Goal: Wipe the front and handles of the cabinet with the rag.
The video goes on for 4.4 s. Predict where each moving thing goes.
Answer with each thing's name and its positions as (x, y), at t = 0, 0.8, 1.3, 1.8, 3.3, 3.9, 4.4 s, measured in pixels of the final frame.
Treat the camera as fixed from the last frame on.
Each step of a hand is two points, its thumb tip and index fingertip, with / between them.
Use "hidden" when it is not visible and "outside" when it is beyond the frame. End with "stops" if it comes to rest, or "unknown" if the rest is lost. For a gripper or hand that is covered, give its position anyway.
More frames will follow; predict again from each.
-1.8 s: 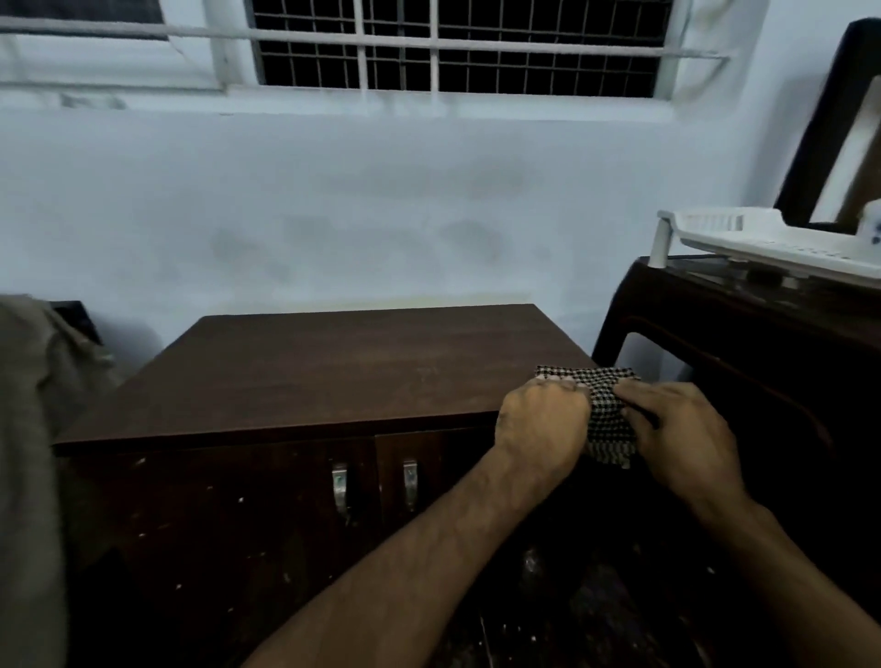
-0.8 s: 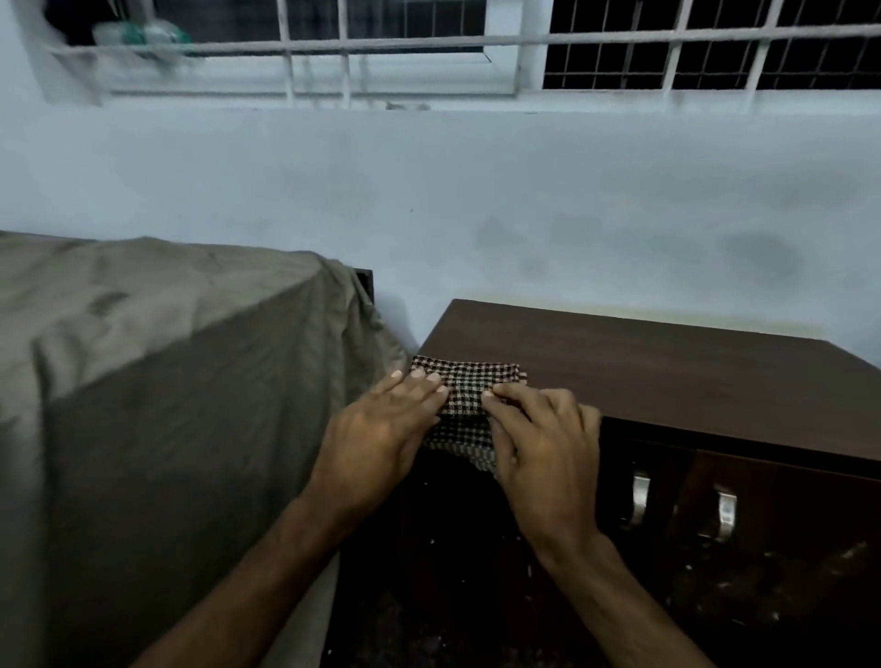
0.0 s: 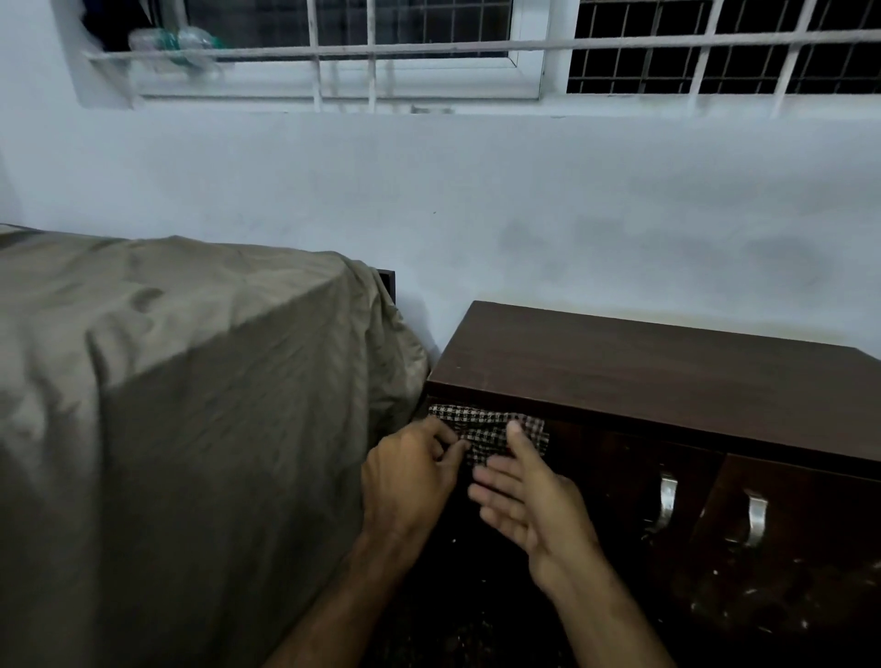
black and white checkered rag: (487, 431) (473, 416) (467, 431) (471, 433) (458, 620) (489, 609) (519, 629)
left hand: (462, 443)/(449, 444) (448, 385)/(455, 389) (448, 400)/(452, 402) (444, 397)/(452, 399) (435, 595)/(442, 594) (471, 598)/(476, 605) (505, 604)/(506, 623)
right hand: (505, 428)/(479, 463) (498, 403)/(490, 404) (487, 419)/(483, 418) (493, 414)/(487, 412) (471, 613)/(467, 614) (505, 614)/(503, 611) (536, 626)/(544, 631)

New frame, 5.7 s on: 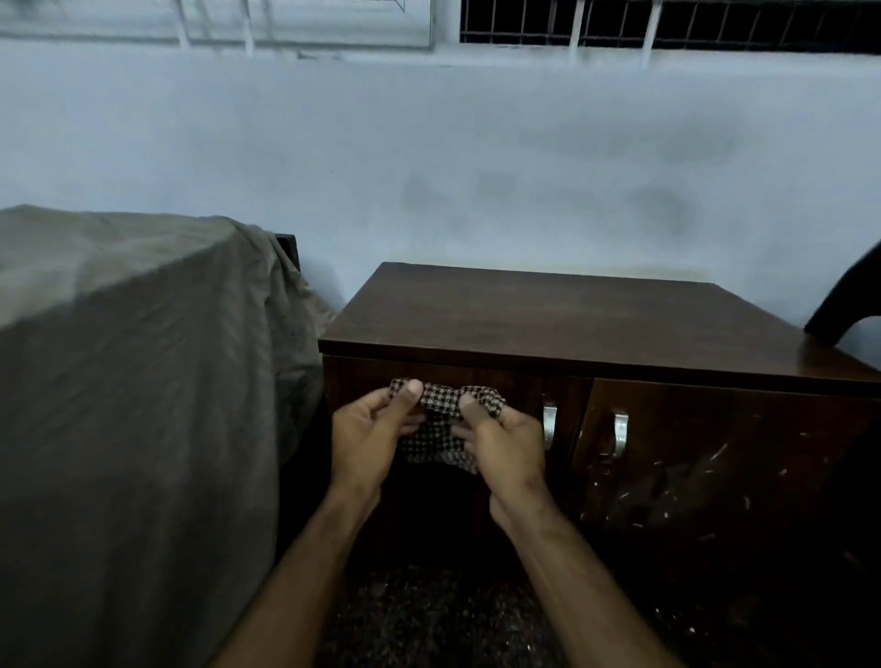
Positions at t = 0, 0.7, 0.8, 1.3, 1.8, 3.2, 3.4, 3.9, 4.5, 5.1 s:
black and white checkered rag: (440, 421) (445, 439) (451, 435) (473, 425) (486, 414) (538, 430) (534, 440) (548, 441) (550, 461) (524, 523)
left hand: (412, 393)/(420, 400) (436, 405)/(434, 419) (446, 394)/(439, 412) (471, 387)/(462, 409) (474, 380)/(471, 398) (536, 384)/(522, 411) (536, 402)/(506, 434) (552, 398)/(537, 421) (550, 442)/(538, 460) (522, 506)/(501, 525)
right hand: (463, 404)/(454, 409) (465, 426)/(457, 434) (479, 409)/(472, 419) (503, 392)/(498, 401) (511, 377)/(507, 391) (565, 381)/(566, 393) (559, 402)/(565, 425) (570, 395)/(565, 430) (558, 449)/(564, 465) (527, 513)/(536, 527)

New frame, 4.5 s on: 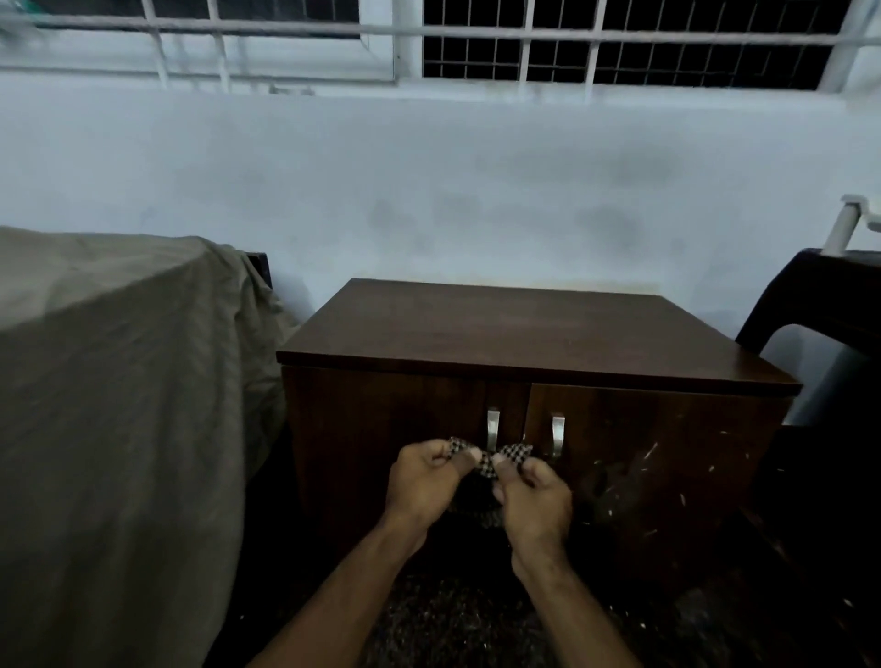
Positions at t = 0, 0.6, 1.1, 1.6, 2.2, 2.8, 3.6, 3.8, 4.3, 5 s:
black and white checkered rag: (486, 474) (471, 535) (469, 552) (464, 575) (455, 509) (437, 524) (451, 573) (440, 587) (348, 501) (414, 446)
left hand: (483, 455)/(476, 472) (468, 519)/(449, 538) (465, 529)/(444, 551) (464, 567)/(447, 585) (444, 489)/(442, 500) (443, 488)/(432, 500) (438, 562)/(434, 570) (428, 574)/(417, 600) (324, 481)/(331, 483) (410, 452)/(380, 472)
right hand: (496, 462)/(500, 478) (475, 526)/(482, 539) (475, 534)/(480, 554) (472, 576)/(475, 582) (486, 480)/(478, 506) (467, 506)/(455, 518) (468, 559)/(469, 585) (463, 579)/(464, 603) (373, 468)/(368, 489) (426, 456)/(436, 439)

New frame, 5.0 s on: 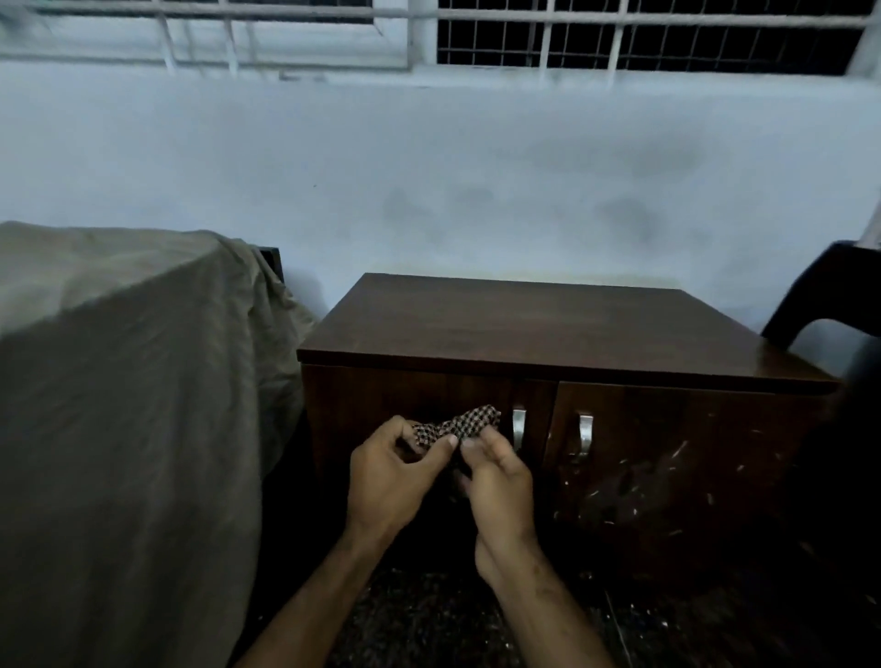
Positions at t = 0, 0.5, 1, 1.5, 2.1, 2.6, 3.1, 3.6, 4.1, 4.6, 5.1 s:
black and white checkered rag: (454, 431) (494, 433) (519, 453) (522, 448) (512, 445) (512, 454) (511, 460) (515, 454) (506, 462) (505, 470) (513, 494)
left hand: (451, 438)/(419, 458) (499, 440)/(502, 409) (514, 443)/(521, 415) (511, 443)/(524, 419) (499, 462)/(508, 421) (495, 470)/(507, 431) (498, 470)/(514, 432) (498, 453)/(519, 418) (490, 467)/(511, 430) (494, 492)/(500, 466) (499, 501)/(508, 472)
right hand: (467, 442)/(475, 424) (500, 497)/(501, 431) (539, 443)/(538, 418) (543, 436)/(540, 412) (551, 447)/(553, 437) (538, 437)/(534, 414) (550, 460)/(543, 444) (552, 458)/(551, 443) (541, 456)/(538, 441) (522, 494)/(551, 439) (521, 514)/(536, 462)

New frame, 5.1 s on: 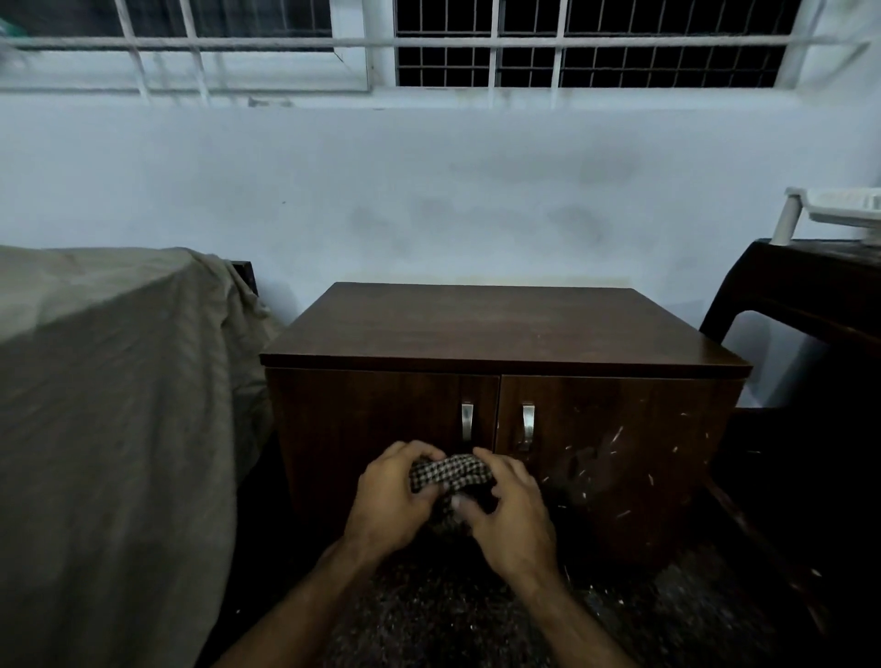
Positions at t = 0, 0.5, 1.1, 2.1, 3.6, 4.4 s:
black and white checkered rag: (450, 479) (459, 458) (462, 478) (458, 475) (511, 474) (495, 443)
left hand: (438, 487)/(445, 460) (449, 409)/(445, 414) (456, 436)/(449, 443) (456, 458)/(449, 462) (501, 440)/(486, 436) (494, 439)/(489, 434)
right hand: (456, 497)/(472, 450) (462, 404)/(477, 399) (469, 438)/(478, 443) (466, 457)/(474, 458) (523, 437)/(535, 431) (506, 415)/(505, 410)

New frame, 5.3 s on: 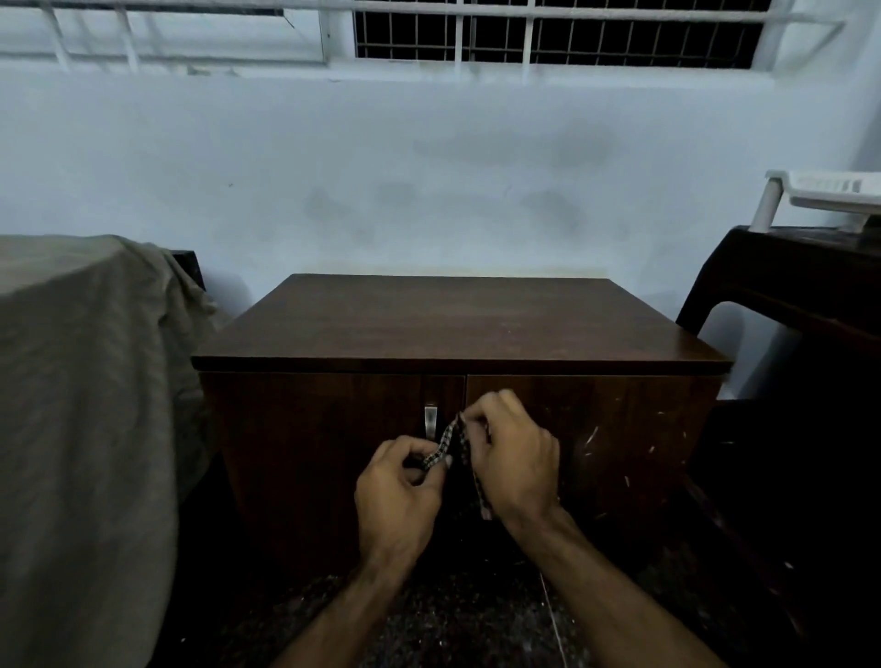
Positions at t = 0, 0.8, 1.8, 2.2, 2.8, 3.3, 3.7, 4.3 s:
black and white checkered rag: (456, 450) (507, 426) (500, 415) (510, 418) (577, 406) (620, 418) (678, 403) (678, 442)
left hand: (445, 460)/(439, 454) (485, 402)/(478, 400) (486, 415)/(480, 413) (499, 421)/(491, 420) (556, 409)/(553, 395) (599, 431)/(598, 411) (659, 410)/(661, 391) (656, 436)/(659, 425)
right hand: (469, 419)/(469, 420) (525, 372)/(538, 379) (517, 421)/(512, 404) (532, 448)/(526, 397) (603, 440)/(598, 375) (654, 446)/(653, 392) (701, 405)/(710, 371) (702, 422)/(708, 410)

